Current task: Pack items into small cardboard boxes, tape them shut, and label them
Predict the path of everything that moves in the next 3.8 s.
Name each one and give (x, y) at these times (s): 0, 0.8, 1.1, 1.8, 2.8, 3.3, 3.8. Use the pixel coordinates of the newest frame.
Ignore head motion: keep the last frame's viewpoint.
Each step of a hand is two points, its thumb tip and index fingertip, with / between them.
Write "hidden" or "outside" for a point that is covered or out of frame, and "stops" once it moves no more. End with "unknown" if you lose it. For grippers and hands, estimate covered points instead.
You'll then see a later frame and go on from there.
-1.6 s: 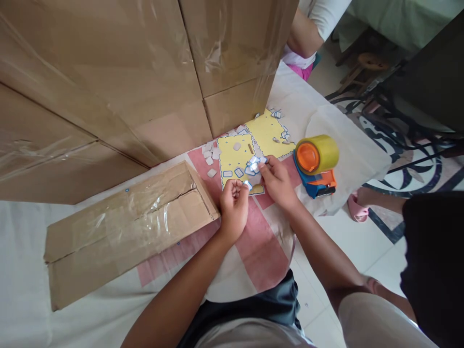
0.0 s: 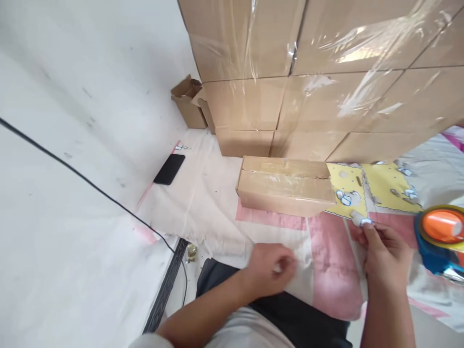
small white sticker: (360, 220) (347, 217) (353, 216) (332, 184) (316, 192) hidden hidden
left hand: (291, 258)/(292, 257) (176, 169)/(169, 165) (187, 157)/(179, 151) (270, 195)/(289, 175) (269, 194)/(292, 175) (275, 197)/(291, 176) (270, 199)/(292, 184)
right hand: (360, 220)/(362, 224) (347, 221)/(347, 222) (353, 216)/(351, 222) (337, 187)/(331, 192) (316, 193)/(314, 193) (323, 208)/(312, 192) (328, 219)/(319, 198)

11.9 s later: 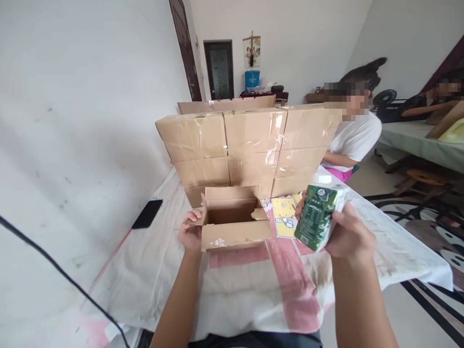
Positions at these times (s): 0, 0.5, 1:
green and white drink carton: (319, 215) (224, 222) (229, 233)
left hand: (190, 220)/(195, 222) (193, 231)/(196, 231) (191, 231)/(196, 230)
right hand: (327, 212)/(313, 192) (230, 228)/(226, 224) (239, 236)/(231, 232)

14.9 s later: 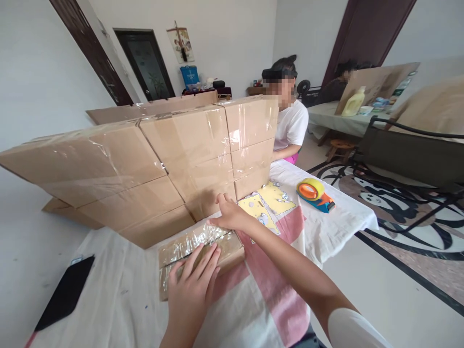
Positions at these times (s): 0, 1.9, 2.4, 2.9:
small cardboard box with torn flap: (202, 253) (316, 143) (281, 163) (281, 166)
right hand: (209, 226)/(213, 209) (326, 152)/(344, 130) (278, 171)/(290, 159) (278, 175)/(290, 161)

